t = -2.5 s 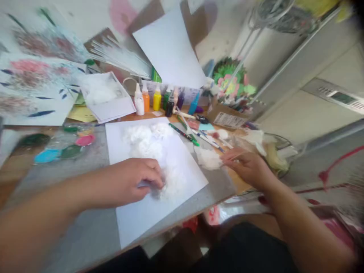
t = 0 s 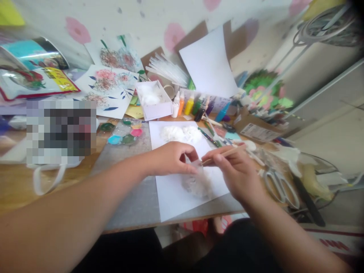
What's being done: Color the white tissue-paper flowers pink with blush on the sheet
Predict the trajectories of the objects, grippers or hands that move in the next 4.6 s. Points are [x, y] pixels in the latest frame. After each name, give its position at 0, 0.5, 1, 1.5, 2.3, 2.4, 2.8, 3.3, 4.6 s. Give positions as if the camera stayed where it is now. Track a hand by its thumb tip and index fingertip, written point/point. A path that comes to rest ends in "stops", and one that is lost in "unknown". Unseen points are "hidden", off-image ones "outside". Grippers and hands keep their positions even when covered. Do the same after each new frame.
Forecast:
thin wooden stick: [222, 155] [207, 180] [216, 169] [202, 172] [340, 190] [353, 198] [296, 197] [231, 181] [231, 179]
small white tissue piece: [198, 170] [194, 180] [199, 174] [193, 175] hidden hidden hidden hidden hidden
left hand: [198, 172]/[196, 164] [188, 171]/[187, 176] [189, 181]/[189, 184] [185, 176]/[187, 179] [197, 219]/[210, 186] [193, 219]/[203, 185] [196, 215]/[206, 189] [196, 206]/[201, 190] [196, 209]/[202, 194]
right hand: [214, 154]/[207, 159] [199, 184]/[196, 186] [207, 171]/[204, 172] [195, 172]/[197, 179] [337, 186]/[346, 194] [345, 195]/[353, 198] [278, 199]/[269, 200] [225, 187]/[220, 187] [222, 183]/[221, 189]

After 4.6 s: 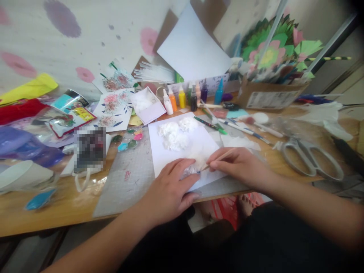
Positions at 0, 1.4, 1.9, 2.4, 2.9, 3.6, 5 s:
thin wooden stick: [218, 159] [250, 137] [227, 151] [227, 147] [205, 163] [208, 167] [270, 182]
small white tissue piece: hidden [237, 148] [214, 156] [198, 166] [198, 172] [199, 171] hidden
left hand: [193, 193]/[199, 179] [194, 185]/[200, 171] [189, 175]/[193, 167] [204, 170]/[208, 159] [193, 167]/[194, 168] [199, 171]/[196, 173] [122, 203]/[128, 195]
right hand: [208, 164]/[209, 171] [241, 136]/[241, 143] [225, 151]/[223, 156] [219, 147]/[219, 156] [205, 162]/[210, 169] [204, 168]/[206, 176] [256, 182]/[253, 184]

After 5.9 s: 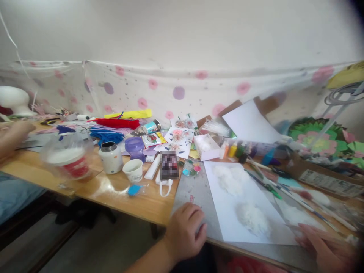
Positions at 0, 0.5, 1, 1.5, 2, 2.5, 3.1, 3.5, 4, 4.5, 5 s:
thin wooden stick: [324, 241] [310, 232] [317, 236] [317, 235] [319, 237] [315, 235] [323, 240] [330, 241] [327, 241] [323, 241] [317, 236]
left hand: [202, 224]/[205, 220] [204, 220]/[207, 215] [205, 219]/[209, 214] [205, 219]/[208, 214] [205, 219]/[208, 213] [206, 219]/[209, 214] [204, 216]/[207, 211] [201, 215]/[206, 209] [204, 215]/[206, 208] [205, 216]/[205, 211] [203, 216]/[205, 212]

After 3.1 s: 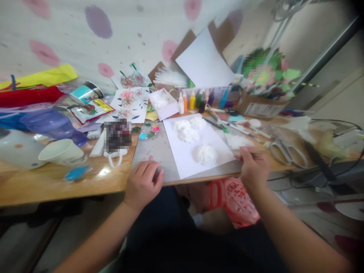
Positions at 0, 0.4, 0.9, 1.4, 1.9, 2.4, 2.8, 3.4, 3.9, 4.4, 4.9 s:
left hand: [160, 170]/[161, 166] [158, 170]/[161, 164] [160, 170]/[161, 164] [160, 171]/[160, 166] [159, 171]/[160, 168] [158, 172]/[160, 168] [154, 173]/[158, 170] [152, 174]/[158, 173] [154, 174]/[158, 173] [154, 173]/[158, 169] [204, 162]/[210, 155]
right hand: [242, 146]/[240, 150] [243, 149]/[240, 150] [244, 148]/[242, 151] [243, 148]/[239, 154] [241, 148]/[237, 155] [240, 149]/[237, 155] [240, 149]/[237, 153] [242, 154]/[237, 156] [243, 153]/[239, 155] [243, 153]/[240, 155] [234, 158]/[234, 156]

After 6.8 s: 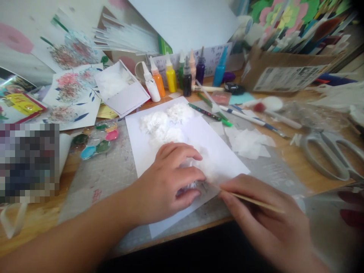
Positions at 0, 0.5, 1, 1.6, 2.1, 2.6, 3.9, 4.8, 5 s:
thin wooden stick: [249, 199] [252, 205] [247, 205] [293, 144] [259, 129] [258, 132] [243, 199] [230, 196] [229, 187]
small white tissue piece: hidden hidden hidden [246, 142] [238, 138] [237, 140] [202, 188] [199, 188] [196, 185]
left hand: [197, 187]/[203, 183] [196, 188]/[202, 183] [197, 188]/[202, 182] [191, 182]/[200, 182] [190, 184]/[200, 183] [190, 185]/[200, 184] [201, 200]/[201, 183] [192, 178]/[199, 180] [182, 168]/[195, 173]
right hand: [225, 193]/[221, 192] [225, 198]/[222, 199] [225, 197]/[218, 197] [277, 143]/[272, 146] [244, 129]/[244, 137] [251, 131]/[249, 137] [222, 190]/[213, 190] [214, 189]/[207, 190] [216, 186]/[210, 189]

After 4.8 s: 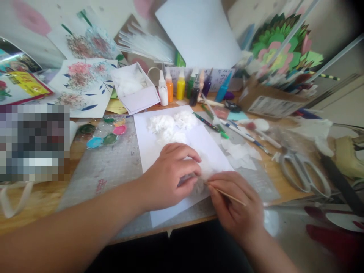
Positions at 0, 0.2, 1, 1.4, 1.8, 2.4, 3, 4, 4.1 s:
thin wooden stick: [225, 193] [225, 186] [256, 181] [283, 189] [277, 182] [250, 185] [236, 184] [230, 178] [245, 175]
left hand: [195, 176]/[200, 178] [189, 166]/[199, 171] [184, 206]/[189, 180] [194, 207]/[202, 177] [195, 210]/[203, 182] [195, 216]/[204, 184] [194, 219]/[205, 192] [196, 216]/[205, 195] [196, 216]/[205, 195]
right hand: [212, 187]/[207, 187] [214, 185]/[210, 186] [258, 176]/[246, 175] [276, 185]/[273, 187] [269, 179]/[266, 179] [241, 185]/[236, 185] [222, 183]/[217, 181] [218, 177]/[214, 173] [231, 173]/[228, 169]

